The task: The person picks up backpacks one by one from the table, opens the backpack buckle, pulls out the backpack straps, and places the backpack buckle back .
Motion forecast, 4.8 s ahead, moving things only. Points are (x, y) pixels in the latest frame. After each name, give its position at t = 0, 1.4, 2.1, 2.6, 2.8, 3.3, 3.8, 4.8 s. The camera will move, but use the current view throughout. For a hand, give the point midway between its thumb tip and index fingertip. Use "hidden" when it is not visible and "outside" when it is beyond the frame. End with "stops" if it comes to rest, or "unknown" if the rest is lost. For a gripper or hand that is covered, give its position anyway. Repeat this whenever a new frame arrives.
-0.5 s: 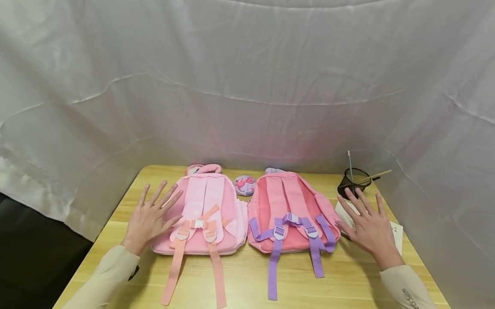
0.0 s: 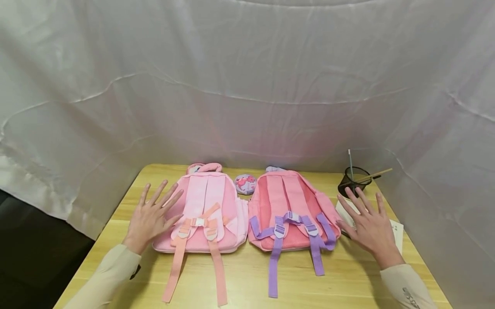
left hand: (183, 204) (274, 206) (292, 214) stops
right hand: (339, 209) (304, 210) (296, 220) stops

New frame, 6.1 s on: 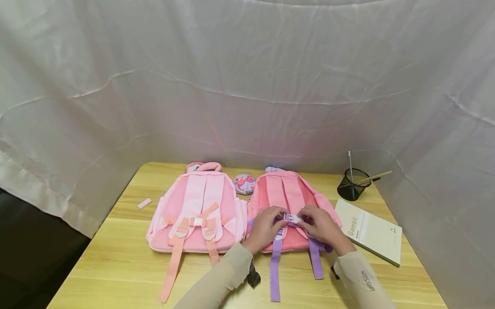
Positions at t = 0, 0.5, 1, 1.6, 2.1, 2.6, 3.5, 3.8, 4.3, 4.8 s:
purple backpack chest strap with buckle: (292, 219) (292, 219) (291, 219) (290, 218) (290, 219) (290, 219) (283, 217) stops
left hand: (290, 217) (288, 215) (288, 214) (288, 215) (288, 214) (287, 214) (280, 211) stops
right hand: (299, 221) (300, 221) (302, 221) (305, 220) (305, 222) (304, 220) (297, 216) (290, 217) stops

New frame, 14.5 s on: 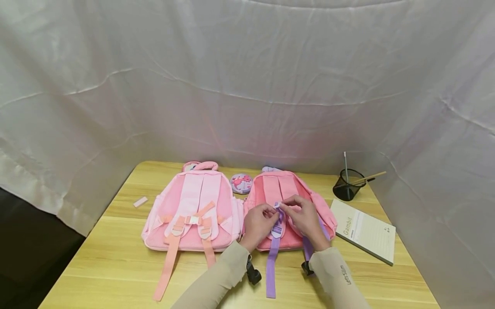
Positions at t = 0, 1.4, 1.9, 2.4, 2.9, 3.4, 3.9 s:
left hand: (279, 214) (277, 203) stops

